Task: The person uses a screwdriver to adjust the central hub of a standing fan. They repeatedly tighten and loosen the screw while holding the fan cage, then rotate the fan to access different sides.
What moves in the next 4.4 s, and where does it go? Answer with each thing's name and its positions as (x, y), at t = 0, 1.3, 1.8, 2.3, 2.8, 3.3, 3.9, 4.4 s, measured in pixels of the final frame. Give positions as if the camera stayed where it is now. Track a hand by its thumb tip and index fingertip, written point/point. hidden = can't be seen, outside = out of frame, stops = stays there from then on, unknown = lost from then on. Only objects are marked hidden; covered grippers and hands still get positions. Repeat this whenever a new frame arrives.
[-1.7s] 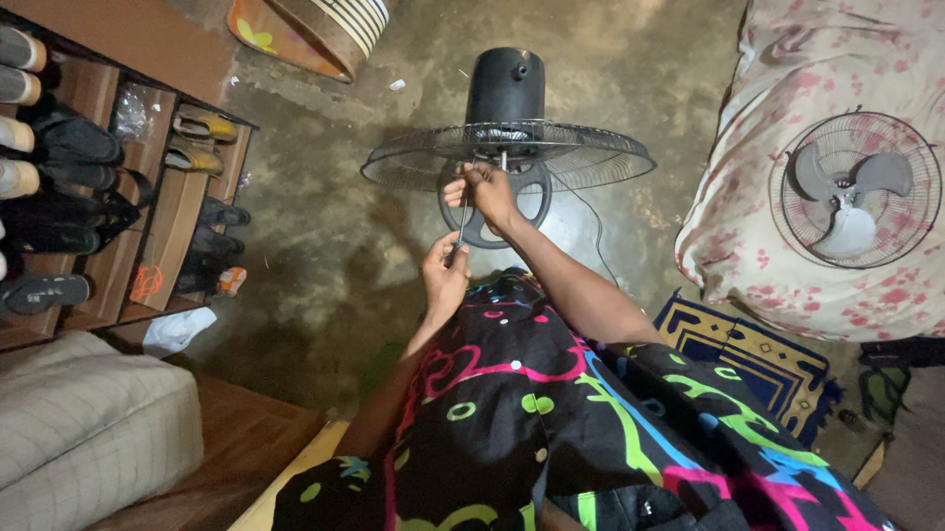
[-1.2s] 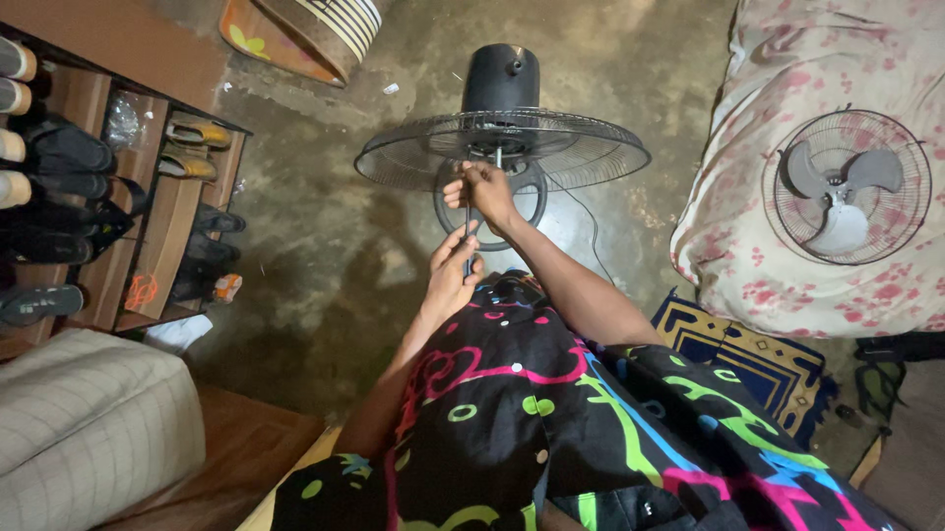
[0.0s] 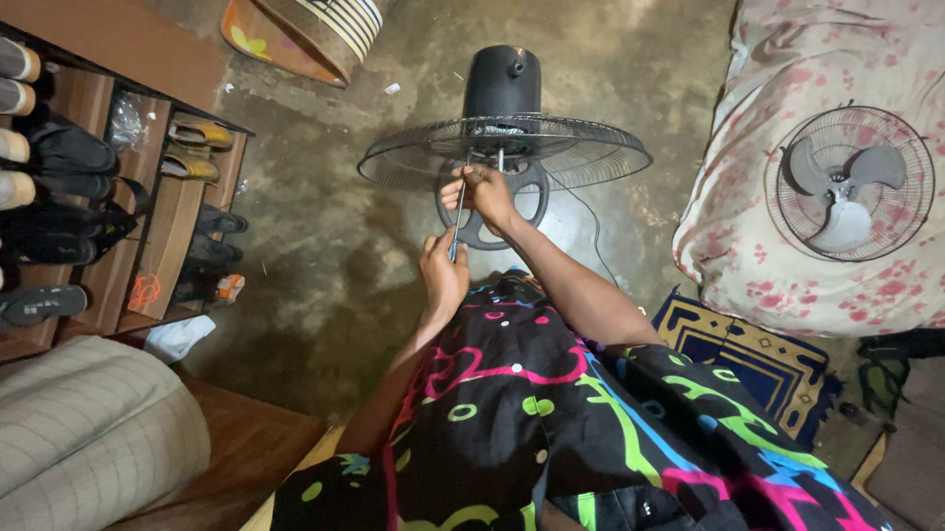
screwdriver: (459, 215) (468, 213) (451, 193) (457, 204) (462, 192) (460, 193) (458, 197) (450, 193)
left hand: (463, 247)/(454, 225) (462, 236)/(475, 222) (449, 221)/(446, 207) (450, 217)/(462, 208) (452, 215)/(466, 206) (458, 215)/(464, 205) (451, 219)/(457, 206) (448, 218)/(443, 197)
right hand: (468, 167)/(455, 174) (496, 150)/(493, 171) (487, 149)/(494, 169) (491, 143)/(491, 169) (493, 148)/(499, 160) (498, 142)/(496, 165) (500, 147)/(496, 163) (498, 148)/(498, 173)

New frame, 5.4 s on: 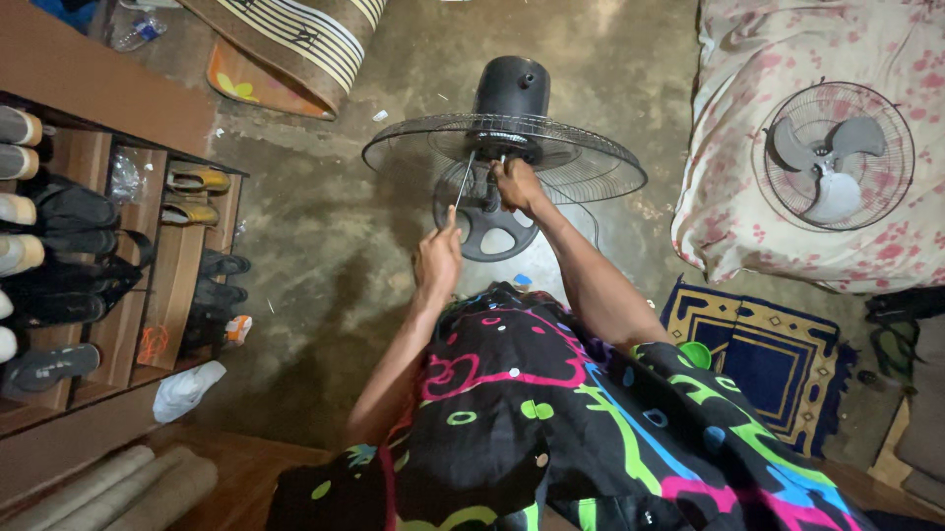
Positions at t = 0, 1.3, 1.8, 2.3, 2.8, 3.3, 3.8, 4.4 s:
screwdriver: (456, 205) (460, 219) (459, 210) (459, 216) (458, 215) (456, 212) (433, 255) hidden
black standing fan: (505, 149) (507, 149) (508, 152) (507, 147) (508, 150) (509, 150) (507, 150) (499, 128)
left hand: (459, 232)/(453, 208) (458, 240)/(458, 215) (460, 234)/(456, 203) (455, 234)/(460, 215) (455, 232)/(462, 214) (457, 231)/(457, 212) (434, 276)/(437, 263) (380, 351)/(377, 352)
right hand: (494, 162)/(497, 185) (497, 156)/(497, 177) (495, 161)/(499, 187) (498, 157)/(495, 175) (497, 160)/(501, 182) (498, 162)/(504, 190) (502, 157)/(499, 178) (509, 148)/(499, 156)

